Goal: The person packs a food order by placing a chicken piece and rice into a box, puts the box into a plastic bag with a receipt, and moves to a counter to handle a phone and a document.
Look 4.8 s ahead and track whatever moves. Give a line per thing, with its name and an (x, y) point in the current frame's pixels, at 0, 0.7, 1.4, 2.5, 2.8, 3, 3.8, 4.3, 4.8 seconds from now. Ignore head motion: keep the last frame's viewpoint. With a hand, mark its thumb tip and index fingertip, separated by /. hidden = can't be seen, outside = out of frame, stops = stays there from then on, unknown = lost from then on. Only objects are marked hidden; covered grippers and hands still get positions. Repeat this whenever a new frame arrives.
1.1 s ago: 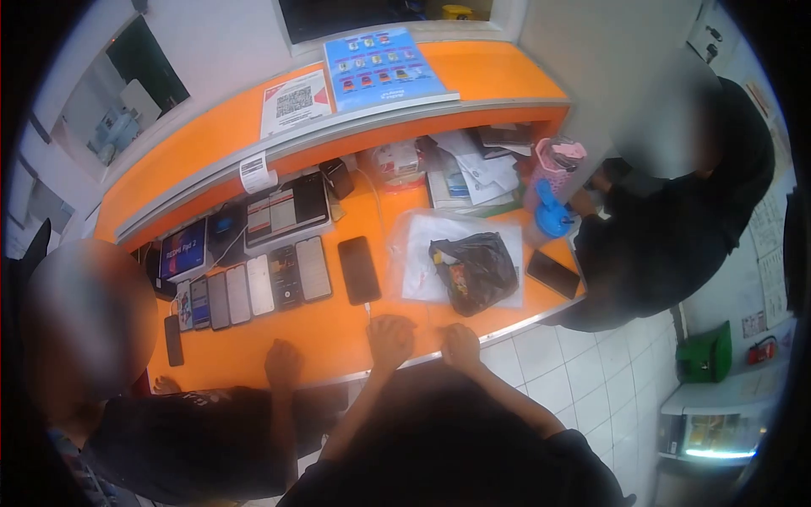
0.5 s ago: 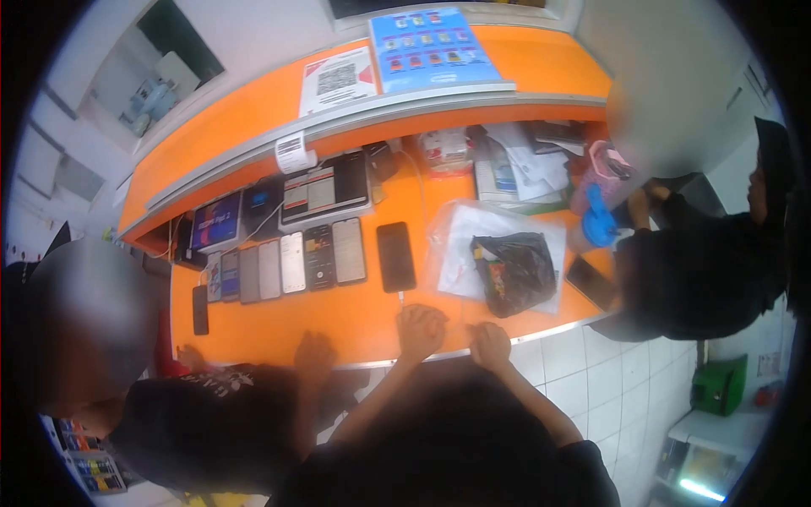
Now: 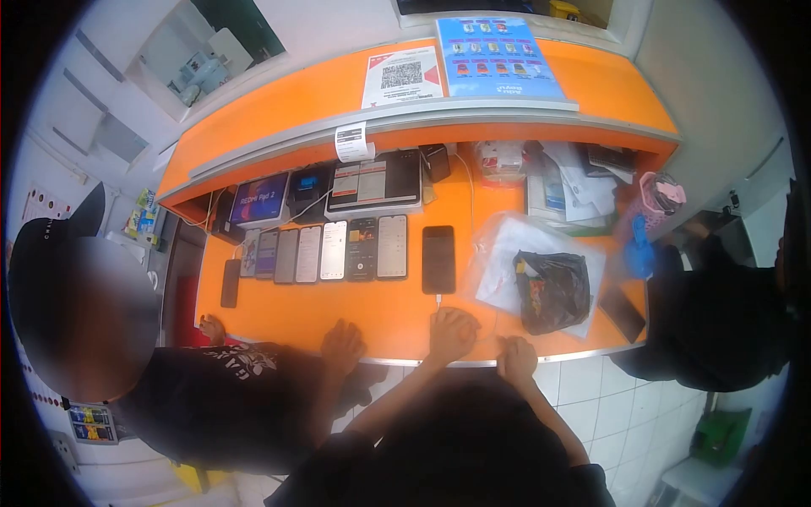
black plastic bag: (553, 290) (553, 290) (553, 290) (553, 290) (553, 290) (553, 290) (525, 278) (529, 291) (561, 279)
document in clear plastic sleeve: (532, 273) (532, 273) (532, 273) (532, 273) (532, 273) (532, 273) (516, 263) (513, 270) (513, 270)
left hand: (473, 324)/(476, 324) (474, 321)/(473, 306) (473, 313)/(472, 303) (475, 313)/(474, 304) (479, 301)/(478, 289) (487, 285)/(486, 276) (478, 239)/(478, 234) (515, 284)/(508, 273) (556, 270)/(552, 265)
right hand: (503, 350)/(502, 334) (501, 349)/(498, 333) (496, 346)/(496, 332) (499, 350)/(495, 335) (502, 349)/(498, 343) (533, 352)/(535, 340) (560, 300)/(574, 287) (560, 299)/(577, 290) (588, 302)/(601, 295)

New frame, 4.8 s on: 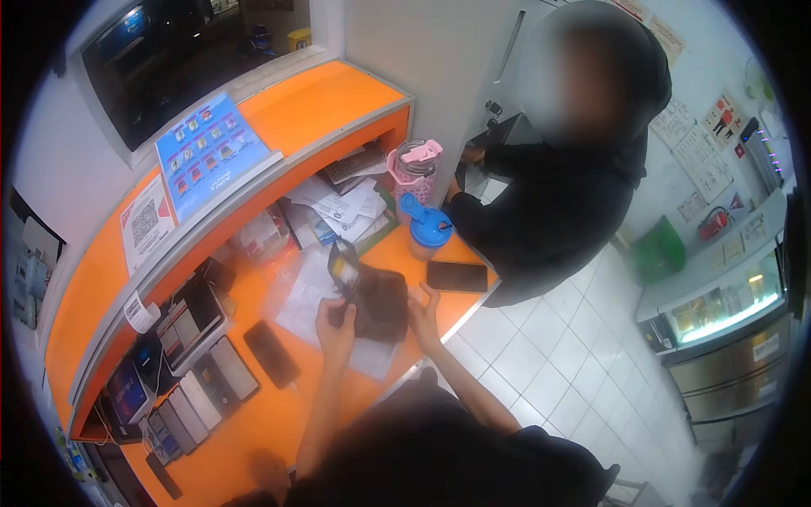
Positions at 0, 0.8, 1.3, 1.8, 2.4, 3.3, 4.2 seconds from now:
black plastic bag: (373, 299) (373, 236) stops
document in clear plastic sleeve: (345, 308) (345, 308) (338, 325) (335, 324) (337, 327) (331, 327) (344, 334)
left hand: (353, 302)/(346, 301) (364, 224)/(339, 202) (338, 347)/(329, 338) (341, 348)/(332, 339) (341, 349)/(333, 342) (338, 369)/(303, 349) (328, 396)/(322, 393)
right hand: (409, 300)/(418, 284) (391, 330)/(390, 312) (401, 321)/(401, 306) (394, 321)/(394, 309) (395, 321)/(396, 308) (381, 328)/(376, 310) (418, 351)/(411, 332)

